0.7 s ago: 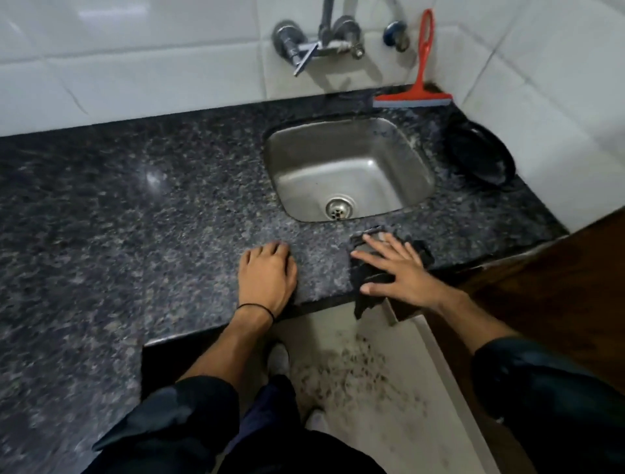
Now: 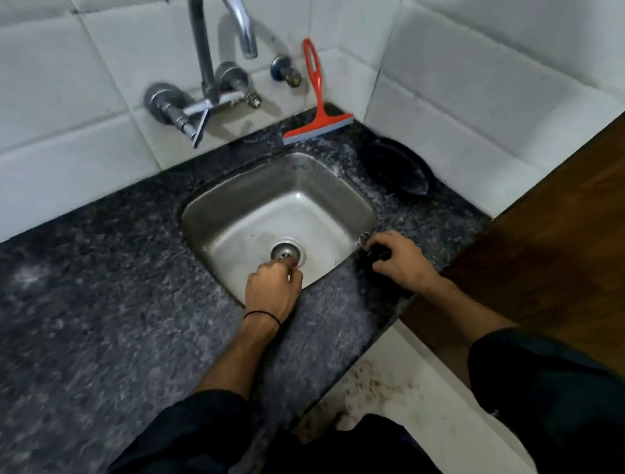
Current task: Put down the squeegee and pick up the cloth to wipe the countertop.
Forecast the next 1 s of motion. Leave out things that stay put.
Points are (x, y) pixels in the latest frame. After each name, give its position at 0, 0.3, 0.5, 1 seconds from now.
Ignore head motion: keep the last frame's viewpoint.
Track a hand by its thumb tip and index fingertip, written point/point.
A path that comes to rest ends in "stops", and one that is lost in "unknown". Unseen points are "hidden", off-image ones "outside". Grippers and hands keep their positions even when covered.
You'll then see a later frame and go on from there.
dark cleaning cloth: (379, 252) (408, 188) (400, 152) (395, 145)
left hand: (294, 270)/(294, 270) (313, 219)/(316, 212) (311, 190)/(308, 183) (312, 181)/(293, 162)
right hand: (375, 266)/(368, 250) (411, 200)/(391, 179) (410, 157)/(392, 127) (384, 168)/(378, 158)

